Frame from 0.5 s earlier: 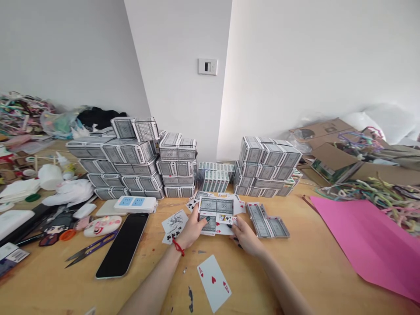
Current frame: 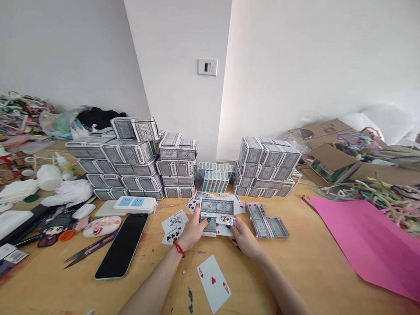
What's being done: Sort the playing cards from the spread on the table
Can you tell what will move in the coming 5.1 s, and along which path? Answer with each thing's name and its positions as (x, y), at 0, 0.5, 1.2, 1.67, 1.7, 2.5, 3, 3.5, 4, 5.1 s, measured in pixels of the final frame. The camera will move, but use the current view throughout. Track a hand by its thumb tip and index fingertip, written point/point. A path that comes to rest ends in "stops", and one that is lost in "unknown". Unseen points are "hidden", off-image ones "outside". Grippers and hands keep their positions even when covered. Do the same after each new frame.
folded playing card assembly: (216, 215) (218, 217) (221, 218) (219, 215) (220, 215) (219, 215) (220, 214) (220, 215) (221, 214) (214, 227)
low hearts playing card: (224, 229) (225, 231) (226, 232) (226, 229) (227, 229) (228, 227) (230, 225) (229, 226) (231, 226) (241, 208)
right hand: (228, 226)/(227, 223) (228, 227)/(225, 224) (226, 227)/(223, 224) (228, 223)/(230, 236) (228, 223)/(230, 236) (227, 222)/(228, 235) (231, 220)/(231, 226) (229, 222)/(232, 230) (231, 221)/(232, 227) (246, 212)/(244, 218)

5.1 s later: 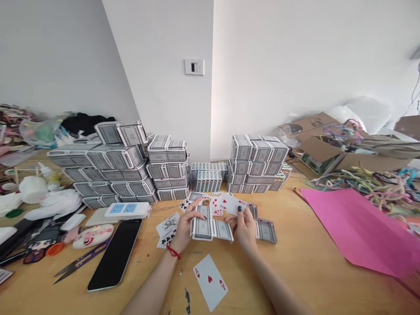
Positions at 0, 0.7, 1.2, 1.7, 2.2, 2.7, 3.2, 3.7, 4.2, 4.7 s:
low hearts playing card: (234, 206) (229, 203) (225, 207) (222, 210) (224, 207) (221, 212) (221, 216) (221, 217) stops
left hand: (203, 219)/(203, 218) (200, 211)/(206, 205) (200, 212)/(192, 197) (199, 211)/(192, 197) (199, 212)/(193, 197) (200, 211)/(194, 197) (201, 212)/(196, 198) (203, 214)/(200, 200) (204, 214)/(202, 201) (206, 216)/(203, 202)
right hand: (239, 209)/(238, 215) (236, 210)/(233, 214) (232, 212)/(228, 207) (234, 217)/(228, 206) (234, 214)/(231, 205) (231, 217)/(226, 212) (231, 219)/(225, 214) stops

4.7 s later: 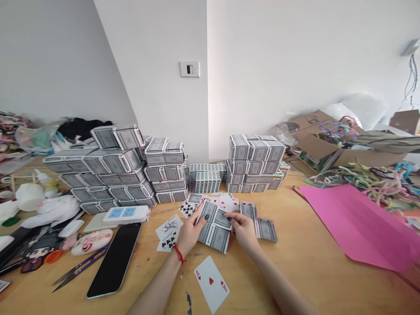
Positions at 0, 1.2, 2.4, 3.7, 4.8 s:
folded playing card assembly: (213, 227) (214, 229) (212, 231) (214, 232) (209, 209)
left hand: (206, 218)/(203, 203) (207, 220)/(205, 204) (204, 217)/(204, 207) (205, 217)/(206, 206) (201, 220)/(204, 220)
right hand: (231, 220)/(224, 217) (228, 222)/(221, 218) (221, 221)/(225, 228) (220, 219)/(222, 225) (233, 211)/(220, 217)

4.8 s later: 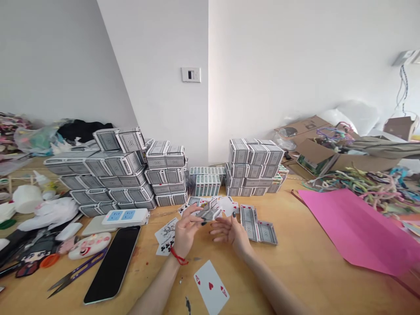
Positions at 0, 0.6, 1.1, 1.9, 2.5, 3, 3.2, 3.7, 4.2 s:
folded playing card assembly: (209, 212) (210, 230) (208, 235) (209, 237) (209, 238) (209, 239) (209, 240) (211, 235) (211, 235)
left hand: (201, 223)/(204, 224) (205, 224)/(206, 212) (210, 225)/(210, 218) (211, 233)/(210, 216) (208, 233)/(208, 221) (209, 233)/(209, 222) (208, 233)/(209, 221) (213, 228)/(212, 221) (213, 230)/(213, 225)
right hand: (233, 214)/(220, 221) (224, 225)/(222, 221) (220, 230)/(220, 227) (220, 233)/(221, 233) (219, 226)/(221, 231) (217, 234)/(214, 239) (216, 235)/(212, 238) (219, 229)/(216, 233) (220, 227)/(219, 233)

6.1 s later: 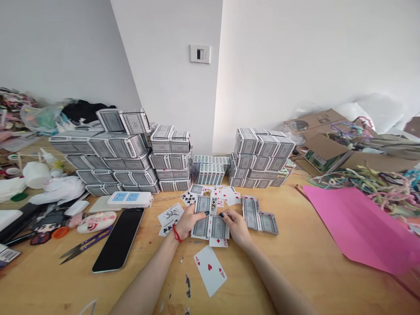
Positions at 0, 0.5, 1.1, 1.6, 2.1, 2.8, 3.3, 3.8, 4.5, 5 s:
folded playing card assembly: (209, 221) (206, 225) (207, 221) (208, 222) (207, 223) (203, 214) (207, 219) (198, 205) (197, 200) (208, 208)
left hand: (209, 214)/(210, 206) (205, 208)/(211, 205) (201, 200)/(208, 204) (204, 205)/(213, 204) (201, 205)/(210, 203) (179, 196)/(193, 194) (193, 199)/(214, 199) (183, 197)/(197, 188) (191, 201)/(196, 192) (205, 221)/(209, 200)
right hand: (222, 214)/(218, 219) (220, 215)/(214, 217) (218, 218)/(216, 223) (219, 218)/(217, 221) (217, 220)/(212, 219) (227, 210)/(225, 212) (229, 208)/(224, 215) (218, 218)/(217, 219) (217, 286)/(212, 246) (216, 224)/(225, 201)

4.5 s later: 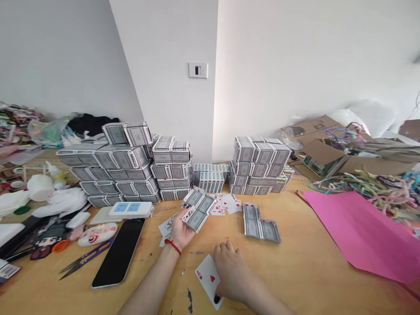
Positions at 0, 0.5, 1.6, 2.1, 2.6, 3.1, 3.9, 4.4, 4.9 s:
folded playing card assembly: (198, 209) (209, 216) (218, 216) (216, 225) (213, 235) (213, 237) (211, 214) (199, 203) (202, 205)
left hand: (192, 210)/(197, 200) (207, 230)/(210, 208) (210, 221)/(213, 215) (203, 214)/(206, 201) (206, 216)/(206, 205) (208, 217)/(208, 206) (208, 220)/(209, 209) (201, 213)/(196, 200) (202, 215)/(196, 199)
right hand: (220, 300)/(214, 257) (218, 233)/(227, 209) (225, 223)/(224, 219) (226, 221)/(228, 225) (219, 227)/(220, 231) (219, 228)/(218, 231) (223, 223)/(221, 222) (214, 292)/(210, 258) (225, 282)/(215, 258)

